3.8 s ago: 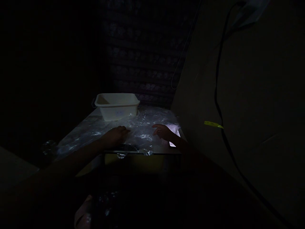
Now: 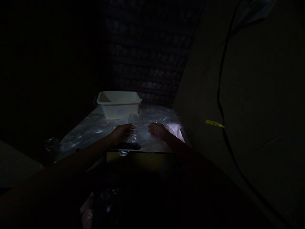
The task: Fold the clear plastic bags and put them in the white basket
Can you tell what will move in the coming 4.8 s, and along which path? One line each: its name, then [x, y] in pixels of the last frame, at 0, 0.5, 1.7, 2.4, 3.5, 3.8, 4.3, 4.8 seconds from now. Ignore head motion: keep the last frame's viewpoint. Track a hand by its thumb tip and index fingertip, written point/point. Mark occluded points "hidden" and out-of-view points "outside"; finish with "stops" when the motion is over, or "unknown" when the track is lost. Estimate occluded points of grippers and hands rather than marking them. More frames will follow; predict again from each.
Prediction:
clear plastic bag: [142, 130] [142, 131] [141, 126] [140, 118] stops
left hand: [133, 125]/[134, 127] [134, 125]/[137, 128] [130, 117]/[131, 117] [129, 108]/[128, 110] [130, 111]/[127, 115] stops
right hand: [151, 124]/[149, 127] [151, 124]/[149, 128] [151, 123]/[153, 113] [152, 110]/[155, 113] [152, 114]/[152, 115] [156, 111]/[155, 114] [157, 111]/[156, 113] [155, 114]/[154, 115]

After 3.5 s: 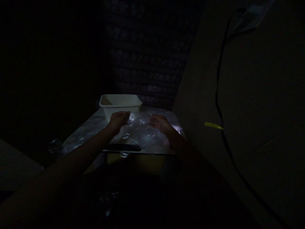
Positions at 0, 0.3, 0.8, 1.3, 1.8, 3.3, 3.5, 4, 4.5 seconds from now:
clear plastic bag: [141, 122] [141, 121] [141, 121] [141, 122] [142, 119] [141, 120] [141, 118] [135, 126] [139, 127]
left hand: [131, 113]/[128, 117] [131, 113]/[129, 117] [131, 113]/[128, 118] [130, 113]/[129, 117] [132, 114]/[129, 118] [133, 117]/[132, 117] [130, 114]/[128, 113] [131, 122]/[135, 119] [133, 123]/[139, 119]
right hand: [152, 116]/[152, 117] [156, 114]/[155, 117] [157, 113]/[156, 116] [155, 116]/[154, 118] [153, 115]/[153, 115] [150, 118]/[152, 117] [153, 113]/[153, 112] [138, 126]/[137, 123] [150, 118]/[147, 122]

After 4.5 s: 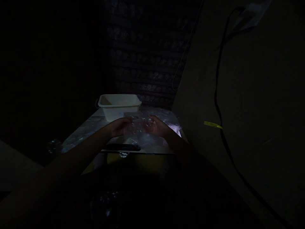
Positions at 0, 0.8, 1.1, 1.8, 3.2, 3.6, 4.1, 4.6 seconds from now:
clear plastic bag: [138, 127] [138, 126] [138, 125] [139, 127] [136, 123] [138, 120] [138, 122] [140, 123]
left hand: [132, 123]/[138, 118] [131, 125]/[135, 120] [130, 124]/[133, 121] [127, 125]/[131, 122] [139, 119]/[138, 116] [135, 115]/[136, 117] stops
right hand: [149, 117]/[146, 121] [148, 124]/[148, 124] [149, 124]/[147, 122] [151, 124]/[150, 121] [137, 129]/[138, 129] [140, 122]/[139, 122] [141, 119]/[143, 122] [145, 116]/[145, 117]

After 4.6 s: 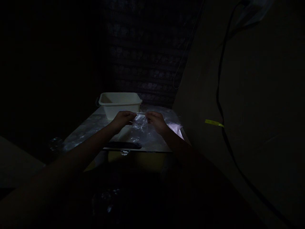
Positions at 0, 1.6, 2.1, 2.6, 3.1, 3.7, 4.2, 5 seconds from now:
clear plastic bag: [141, 121] [139, 120] [139, 118] [140, 118] [140, 121] [139, 120] [140, 118] [138, 115]
right hand: [146, 114]/[146, 115] [143, 118]/[144, 121] [144, 119]/[145, 122] [145, 119]/[147, 122] [147, 120]/[145, 116] stops

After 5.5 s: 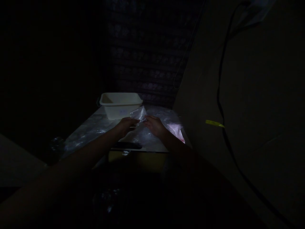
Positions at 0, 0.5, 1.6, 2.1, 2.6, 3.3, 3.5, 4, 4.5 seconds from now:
clear plastic bag: [139, 115] [141, 116] [141, 121] [140, 121] [139, 122] [129, 104] [118, 110] [114, 115] [114, 114]
left hand: [140, 121]/[136, 121] [140, 118]/[138, 119] [140, 121]/[139, 123] [138, 124]/[139, 119] [116, 108]/[115, 99] [108, 123]/[113, 119] [108, 124]/[113, 121] [109, 124]/[111, 123] [112, 123]/[112, 122]
right hand: [145, 117]/[146, 118] [143, 118]/[147, 121] [143, 119]/[145, 122] [142, 121]/[144, 122] [142, 120]/[145, 122] [129, 101]/[130, 103] [122, 106]/[122, 107] [113, 115]/[113, 113] [118, 112]/[114, 111]

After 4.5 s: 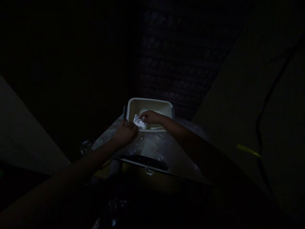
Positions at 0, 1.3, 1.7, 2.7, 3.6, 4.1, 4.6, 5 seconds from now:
clear plastic bag: hidden hidden hidden [164, 132] [166, 124] [161, 128] [167, 125] [167, 124]
left hand: [138, 132]/[137, 131] [136, 122]/[137, 112] [138, 121]/[139, 112] [159, 122]/[157, 119] [163, 113]/[164, 113] [157, 120]/[159, 117] [158, 123]/[164, 121] [160, 120]/[161, 123]
right hand: [144, 121]/[139, 119] [167, 121]/[163, 120] [178, 133]/[173, 130] [174, 132]/[170, 132] [175, 127]/[172, 121] [168, 132]/[167, 133] [174, 124]/[174, 128] [174, 124]/[173, 128]

